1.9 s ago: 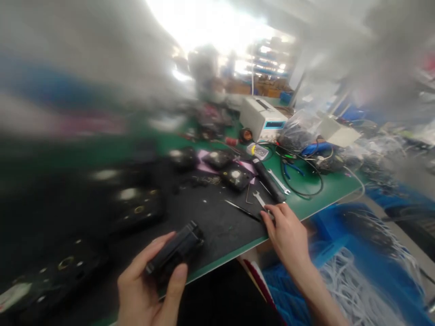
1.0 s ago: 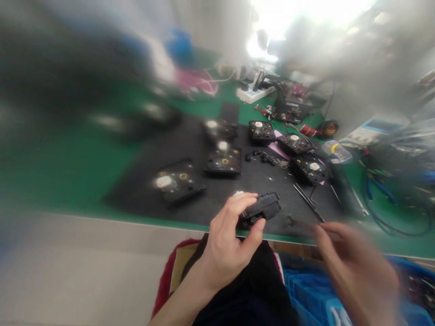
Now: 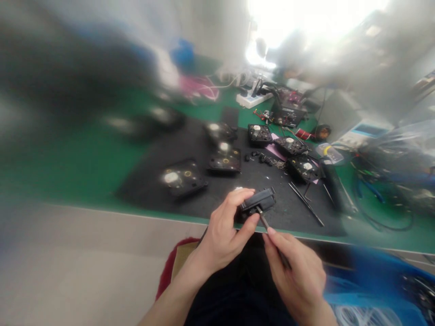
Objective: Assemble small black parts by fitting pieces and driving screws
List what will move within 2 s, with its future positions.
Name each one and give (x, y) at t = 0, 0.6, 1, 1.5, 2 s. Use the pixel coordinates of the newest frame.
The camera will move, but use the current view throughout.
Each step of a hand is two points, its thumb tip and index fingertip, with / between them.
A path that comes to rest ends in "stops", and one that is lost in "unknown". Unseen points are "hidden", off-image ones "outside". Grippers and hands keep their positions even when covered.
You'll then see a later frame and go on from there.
flat steel open-end wrench: (271, 235) (281, 220) (274, 235) (281, 222) (275, 234)
right hand: (271, 238)/(267, 234) (271, 222)/(274, 219) (271, 240)/(273, 243) (272, 225)/(275, 224) (271, 240)/(272, 245)

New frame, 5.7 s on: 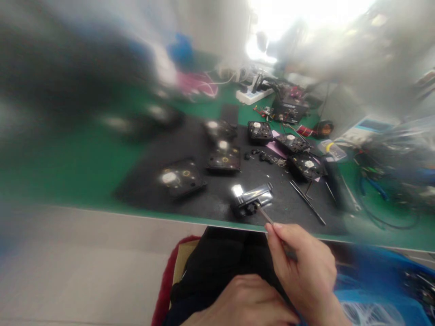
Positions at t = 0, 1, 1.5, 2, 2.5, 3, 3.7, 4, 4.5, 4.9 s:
flat steel open-end wrench: (273, 225) (278, 219) (275, 237) (283, 226) (272, 236) (279, 220) (280, 222) (275, 234) (277, 219) (274, 235)
left hand: outside (253, 217)/(250, 197) (252, 216)/(248, 196) (251, 218)/(250, 197) (250, 217)/(249, 197) (251, 219)/(249, 197) (251, 217)/(249, 197) stops
right hand: (269, 228)/(270, 232) (268, 220)/(274, 218) (270, 240)/(273, 243) (279, 225)/(284, 226) (268, 241)/(272, 243) (275, 223)/(279, 222) (275, 224)/(279, 223) (272, 238)/(275, 243) (273, 223)/(277, 222) (271, 240)/(272, 243)

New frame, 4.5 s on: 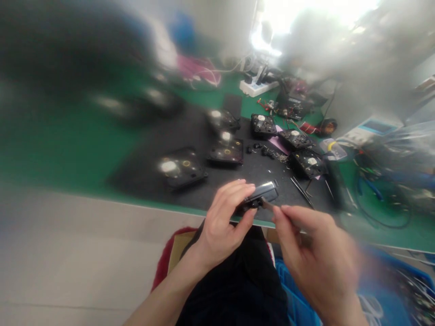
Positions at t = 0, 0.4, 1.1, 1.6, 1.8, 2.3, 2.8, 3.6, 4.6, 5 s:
flat steel open-end wrench: (283, 215) (277, 230) (280, 231) (275, 231) (279, 231) (277, 230) (282, 218) (279, 225) (279, 230) (283, 232)
right hand: (278, 218)/(283, 217) (273, 235)/(275, 239) (279, 236)/(282, 242) (272, 233)/(275, 240) (276, 236)/(279, 242) (274, 233)/(278, 239) (278, 217)/(281, 219) (272, 226)/(276, 233) (274, 236)/(279, 241) (281, 236)/(286, 239)

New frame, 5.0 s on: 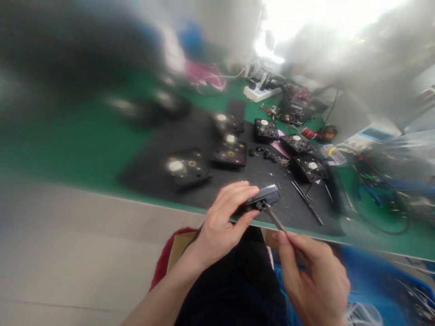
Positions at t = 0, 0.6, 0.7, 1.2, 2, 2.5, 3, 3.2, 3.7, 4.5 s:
black plastic housing with white knob: (261, 198) (260, 197) (255, 192) (259, 196) (255, 195) (256, 194) (256, 196) (254, 194) (253, 196) (254, 197)
flat steel open-end wrench: (283, 231) (284, 226) (268, 227) (293, 229) (280, 218) (276, 224) (275, 230) (277, 231) (284, 221) (278, 214)
left hand: (254, 212)/(256, 192) (255, 212)/(257, 190) (251, 207)/(252, 185) (254, 212)/(256, 191) (253, 209)/(254, 187) (253, 208)/(255, 186) (252, 210)/(255, 189) (252, 207)/(254, 186) (253, 209)/(254, 188) (253, 210)/(250, 185)
right hand: (281, 235)/(286, 238) (276, 227)/(278, 231) (265, 235)/(267, 243) (295, 234)/(297, 234) (278, 225)/(280, 224) (271, 229)/(266, 233) (271, 233)/(270, 234) (275, 233)/(276, 230) (283, 223)/(289, 222) (278, 219)/(280, 215)

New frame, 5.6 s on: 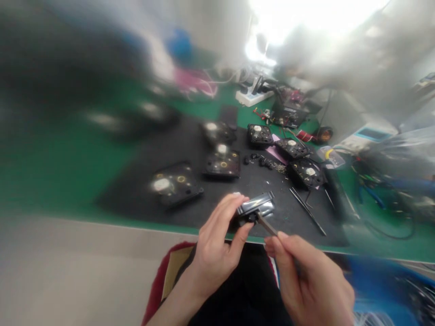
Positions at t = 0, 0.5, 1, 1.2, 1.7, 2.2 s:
black plastic housing with white knob: (254, 208) (193, 240) (46, 155) (67, 153) (59, 153) (59, 153)
black plastic housing with white knob: (176, 185) (176, 185) (176, 185) (176, 185) (174, 188) (231, 201)
flat steel open-end wrench: (277, 235) (293, 213) (302, 200) (302, 200) (301, 203) hidden
left hand: (245, 224)/(242, 200) (187, 253)/(168, 232) (65, 167)/(57, 150) (81, 179)/(86, 164) (176, 200)/(174, 174) (229, 202)/(225, 197)

